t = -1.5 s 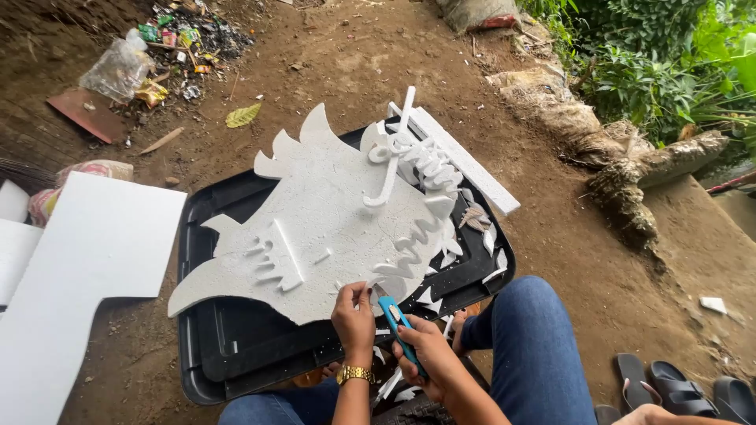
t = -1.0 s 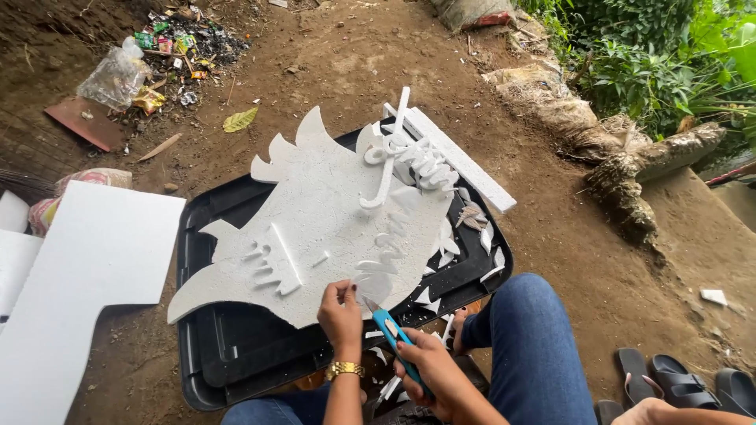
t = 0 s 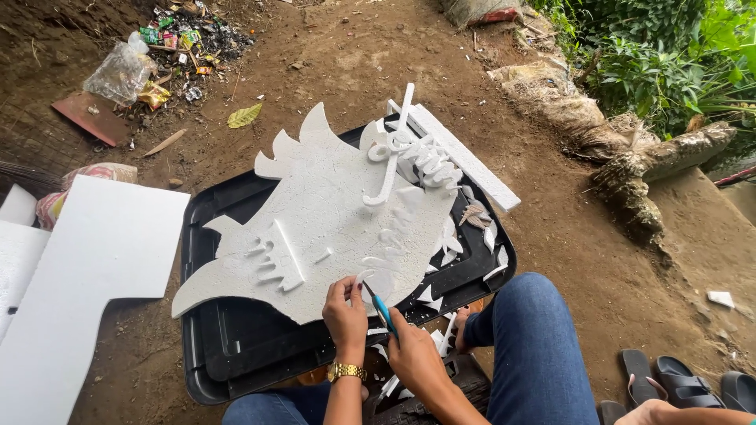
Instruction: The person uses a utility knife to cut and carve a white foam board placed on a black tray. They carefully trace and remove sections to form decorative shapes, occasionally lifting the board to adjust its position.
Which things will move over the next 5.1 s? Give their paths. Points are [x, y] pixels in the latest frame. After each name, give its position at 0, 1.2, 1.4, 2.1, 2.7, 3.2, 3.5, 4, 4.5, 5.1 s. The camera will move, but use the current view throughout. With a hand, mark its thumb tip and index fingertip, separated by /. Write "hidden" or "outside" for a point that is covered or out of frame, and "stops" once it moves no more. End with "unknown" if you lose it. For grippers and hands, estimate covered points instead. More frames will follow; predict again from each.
blue utility knife: [383, 311] [387, 312] [383, 306] [375, 297] [371, 302] [373, 308] [369, 307] [367, 302] [374, 308] [391, 306]
white foam cursive word cutout: [387, 250] [411, 255] [401, 245] [392, 248] [393, 255] [390, 251] [383, 249] [379, 243] [354, 236] [373, 241]
left hand: [357, 285]/[358, 281] [360, 281]/[362, 277] [356, 278]/[357, 272] [352, 282]/[347, 275] [343, 281]/[341, 274] [343, 277]/[339, 272] [337, 272]/[335, 268] [339, 275]/[336, 269] [327, 277]/[322, 279] [353, 290]/[347, 287]
right hand: [392, 336]/[390, 310] [408, 346]/[395, 312] [399, 332]/[392, 307] [384, 321]/[382, 296] [384, 328]/[379, 304] [387, 329]/[381, 316] [386, 335]/[379, 315] [389, 330]/[376, 302] [391, 338]/[386, 310] [400, 332]/[400, 304]

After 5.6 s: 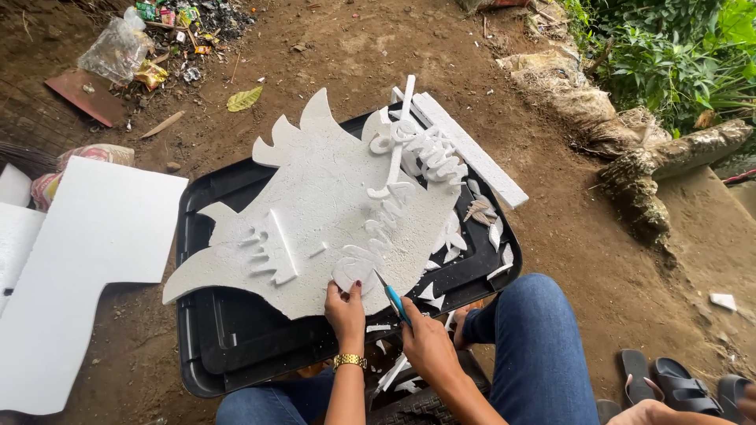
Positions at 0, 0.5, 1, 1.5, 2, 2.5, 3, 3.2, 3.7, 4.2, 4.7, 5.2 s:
blue utility knife: [395, 300] [396, 294] [390, 285] [395, 278] [394, 279] [400, 281] [398, 281] [397, 282] [394, 277] [399, 279] [400, 280] [404, 283]
white foam cursive word cutout: [377, 234] [377, 233] [379, 234] [383, 237] [383, 237] [388, 237] [390, 238] [389, 238] [392, 235] stops
left hand: [357, 283]/[347, 280] [358, 280]/[347, 280] [358, 280]/[348, 277] [360, 280]/[344, 273] [360, 279]/[346, 271] [361, 280]/[348, 273] [363, 280]/[352, 276] [364, 268]/[352, 252] [366, 254]/[361, 247] stops
right hand: [404, 324]/[403, 296] [404, 318]/[404, 292] [407, 307]/[394, 276] [417, 297]/[401, 271] [415, 299]/[400, 273] [422, 303]/[405, 272] [420, 305]/[405, 275] [421, 306]/[405, 276] [415, 297]/[401, 272] [421, 301]/[407, 275] stops

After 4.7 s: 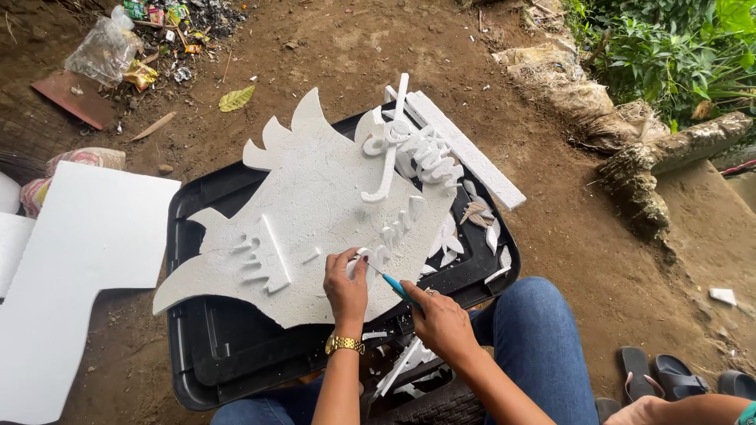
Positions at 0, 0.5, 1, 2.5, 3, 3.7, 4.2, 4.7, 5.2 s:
blue utility knife: [397, 287] [401, 290] [400, 294] [393, 307] [381, 301] [396, 313] stops
white foam cursive word cutout: [391, 236] [391, 235] [394, 235] [371, 244] [336, 243] [366, 247] [355, 249] [341, 255] [343, 256]
left hand: [363, 258]/[357, 250] [366, 259]/[358, 252] [369, 261]/[362, 252] [354, 273]/[347, 267] [356, 278]/[348, 282] [369, 284]/[359, 279] [367, 282]/[363, 292] [368, 286]/[355, 283] [372, 293]/[364, 289]
right hand: [415, 308]/[404, 281] [419, 311]/[408, 285] [414, 315]/[404, 288] [401, 326]/[388, 308] [397, 321]/[387, 296] [406, 331]/[400, 307] [410, 330]/[400, 302] [413, 324]/[400, 300] [419, 329]/[406, 307]

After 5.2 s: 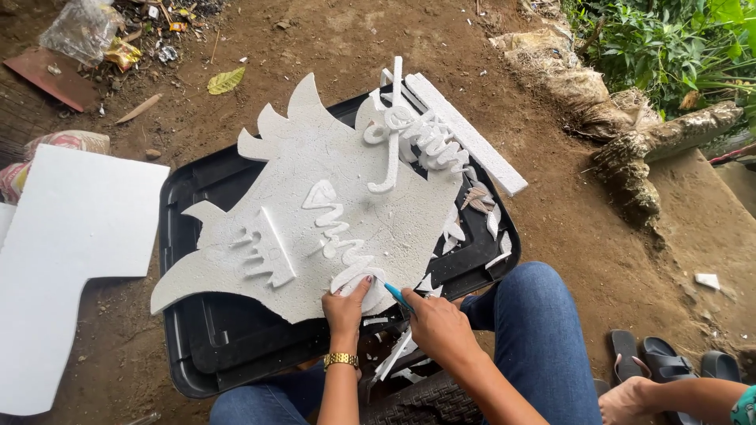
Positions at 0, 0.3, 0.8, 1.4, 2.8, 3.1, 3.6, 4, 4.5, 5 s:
blue utility knife: [397, 295] [399, 299] [397, 306] [391, 306] [403, 285] [394, 250] [402, 258] stops
white foam cursive word cutout: [340, 242] [337, 244] [331, 250] [329, 249] [315, 251] [319, 256] [355, 260] [372, 266] [372, 267] [365, 279]
left hand: [371, 279]/[362, 275] [369, 281]/[362, 276] [367, 283]/[360, 277] [367, 282]/[362, 280] [357, 273]/[349, 303] [359, 293]/[356, 286] [382, 300]/[386, 296] [390, 305]/[395, 304] [407, 309]/[400, 302] [396, 317]/[389, 306]
right hand: [419, 315]/[406, 293] [417, 320]/[406, 297] [413, 327]/[405, 311] [400, 328]/[402, 335] [409, 310]/[406, 288] [398, 271]/[410, 246] [406, 294]/[405, 298] [418, 304]/[419, 309] [422, 305]/[419, 304] [419, 315]/[416, 314]

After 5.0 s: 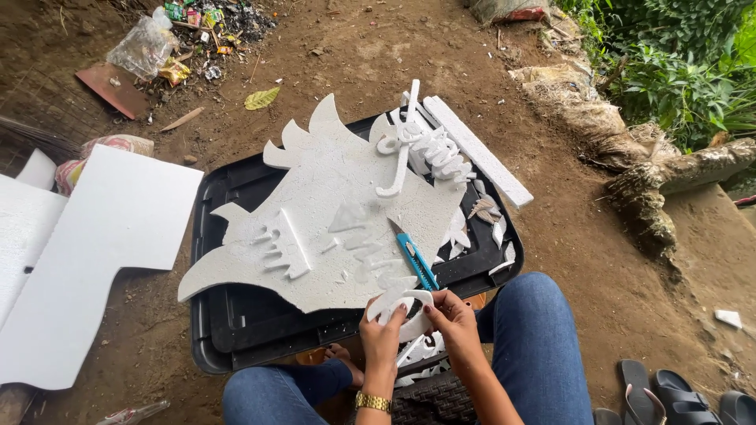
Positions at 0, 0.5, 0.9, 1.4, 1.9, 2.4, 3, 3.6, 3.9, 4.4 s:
white foam cursive word cutout: [378, 269] [375, 275] [391, 262] [432, 292] [402, 306] [431, 267] [423, 167] stops
comb-shaped foam offcut: [286, 246] [286, 246] [286, 246] [286, 246] [282, 237] [299, 297] [304, 331] [388, 331] [407, 360] [420, 348]
small curved foam scrap: [392, 307] [399, 319] [396, 345] [378, 357] hidden hidden hidden hidden hidden hidden
left hand: [404, 306]/[398, 296] [373, 338]/[388, 295] [386, 337]/[387, 326] [352, 332]/[356, 323] [309, 253]/[269, 254] [314, 336]/[280, 320] [325, 370]/[297, 359] [367, 373]/[357, 342] [373, 349]/[372, 335] [345, 269]/[347, 291]
right hand: [425, 305]/[423, 305] [426, 307]/[422, 309] [431, 309]/[431, 305] [434, 354]/[441, 342] [420, 358]/[422, 346] [437, 321]/[442, 309] [485, 256]/[479, 240] [505, 307]/[546, 275] [504, 299]/[540, 269] [506, 294]/[539, 268]

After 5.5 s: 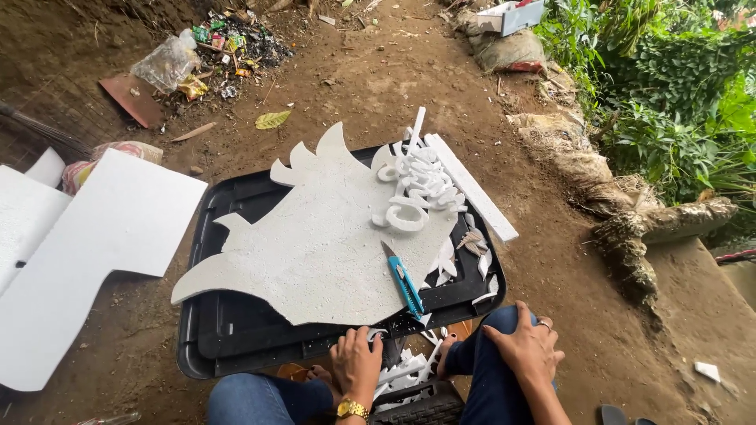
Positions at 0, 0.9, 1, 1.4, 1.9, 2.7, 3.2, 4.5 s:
blue utility knife: [403, 281] [402, 275] [400, 270] [419, 293] [437, 347] [436, 343] [430, 341] [392, 277]
large spiky white foam board: [325, 233] [325, 233] [325, 233] [325, 233] [325, 233] [325, 237] [319, 253] [314, 252]
left hand: [379, 336]/[369, 329] [422, 305]/[417, 286] [429, 292]/[420, 283] [437, 330]/[434, 308] [360, 362]/[361, 352] [300, 309]/[292, 317] [288, 331]/[280, 334] [376, 318]/[349, 285]
right hand: [486, 324]/[518, 303] [486, 324]/[517, 303] [485, 324]/[516, 303] [487, 320]/[497, 303] [431, 351]/[431, 355] [432, 359]/[428, 360] [436, 348]/[425, 358] [399, 287]/[396, 269]

